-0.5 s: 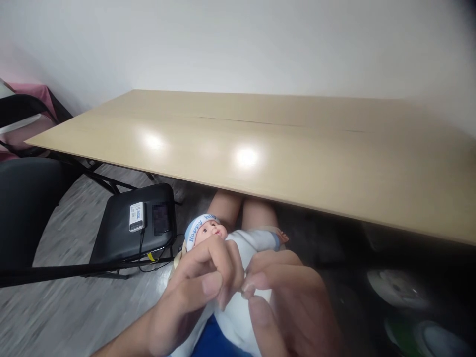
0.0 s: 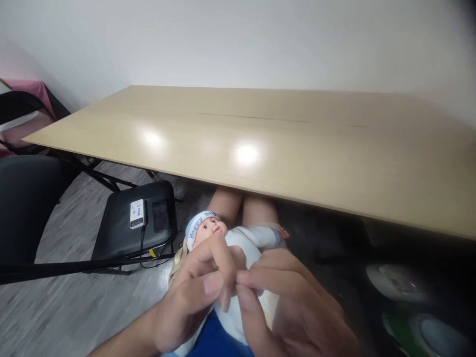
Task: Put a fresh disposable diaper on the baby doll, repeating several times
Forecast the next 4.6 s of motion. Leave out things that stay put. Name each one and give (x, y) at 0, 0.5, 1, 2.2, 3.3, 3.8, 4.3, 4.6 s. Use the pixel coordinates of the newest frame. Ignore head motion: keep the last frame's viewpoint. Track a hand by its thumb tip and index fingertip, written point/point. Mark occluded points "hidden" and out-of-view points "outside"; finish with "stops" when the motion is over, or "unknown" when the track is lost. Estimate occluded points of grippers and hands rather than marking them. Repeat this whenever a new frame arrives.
left hand: (222, 276)/(215, 300) (223, 269)/(215, 290) (230, 269)/(221, 290) (227, 259)/(215, 283) (225, 246)/(226, 247) (228, 251)/(227, 250) (219, 242)/(216, 236) (214, 243)/(212, 235)
right hand: (247, 279)/(243, 281) (241, 280)/(237, 289) (260, 277)/(242, 285) (247, 272)/(248, 277) (247, 259)/(249, 262) (242, 260)/(247, 265) (245, 254)/(248, 252) (249, 255)/(249, 251)

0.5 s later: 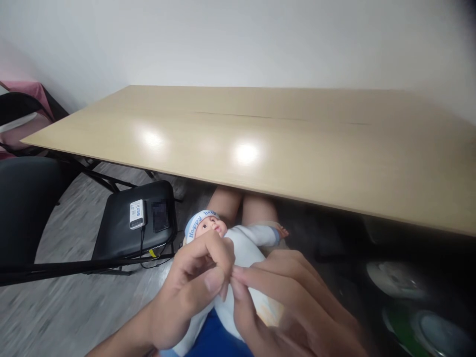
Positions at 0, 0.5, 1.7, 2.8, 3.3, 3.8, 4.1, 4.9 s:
left hand: (220, 267)/(213, 289) (227, 268)/(219, 289) (224, 258)/(212, 282) (222, 245)/(223, 246) (225, 250)/(224, 249) (217, 241)/(213, 235) (212, 242)/(209, 234) (203, 245)/(208, 244)
right hand: (239, 278)/(234, 287) (257, 275)/(239, 283) (245, 270)/(245, 275) (244, 257)/(247, 261) (240, 259)/(244, 264) (243, 253)/(246, 251) (247, 254)/(246, 249) (246, 260)/(241, 256)

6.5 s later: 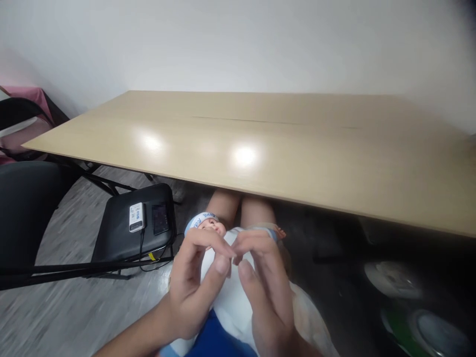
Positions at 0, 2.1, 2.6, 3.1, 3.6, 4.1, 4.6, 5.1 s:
right hand: (247, 258)/(235, 256) (221, 261)/(212, 220) (220, 264)/(206, 226) (210, 266)/(203, 229) (229, 277)/(238, 248) (274, 257)/(274, 248) (266, 262)/(267, 254) (268, 260)/(274, 258)

